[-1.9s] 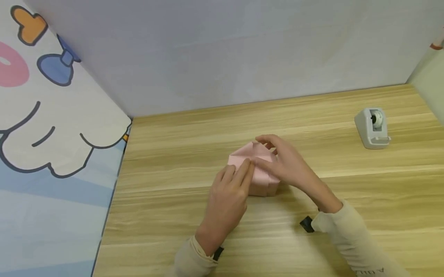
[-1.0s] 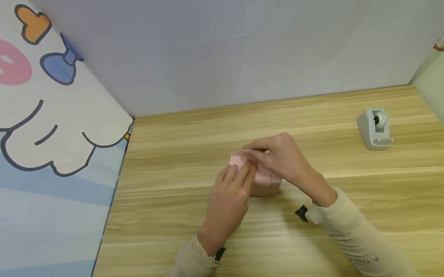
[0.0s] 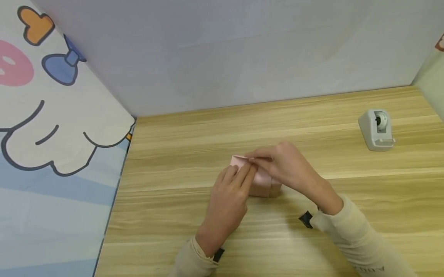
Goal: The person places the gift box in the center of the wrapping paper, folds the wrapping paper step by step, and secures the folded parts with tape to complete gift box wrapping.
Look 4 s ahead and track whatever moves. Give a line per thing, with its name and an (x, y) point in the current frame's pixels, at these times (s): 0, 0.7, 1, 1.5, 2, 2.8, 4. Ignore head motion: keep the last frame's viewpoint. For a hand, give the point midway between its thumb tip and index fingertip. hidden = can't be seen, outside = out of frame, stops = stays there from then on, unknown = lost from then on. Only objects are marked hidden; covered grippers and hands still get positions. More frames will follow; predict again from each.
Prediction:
right hand: (245, 158) (257, 160) (258, 163) (257, 166) (254, 172) (260, 174) (282, 165)

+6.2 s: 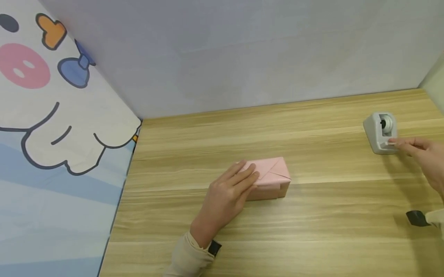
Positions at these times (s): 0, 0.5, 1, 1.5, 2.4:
piece of clear tape: hidden hidden hidden (345, 159) (273, 167)

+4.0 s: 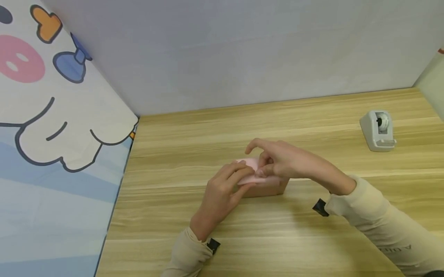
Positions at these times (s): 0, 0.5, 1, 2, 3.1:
gift box wrapped in pink paper: (262, 176) (261, 177) (261, 177) (261, 177) (261, 163)
left hand: (249, 176) (249, 179) (249, 181) (247, 180) (238, 165)
right hand: (250, 162) (250, 165) (253, 165) (267, 154) (275, 157)

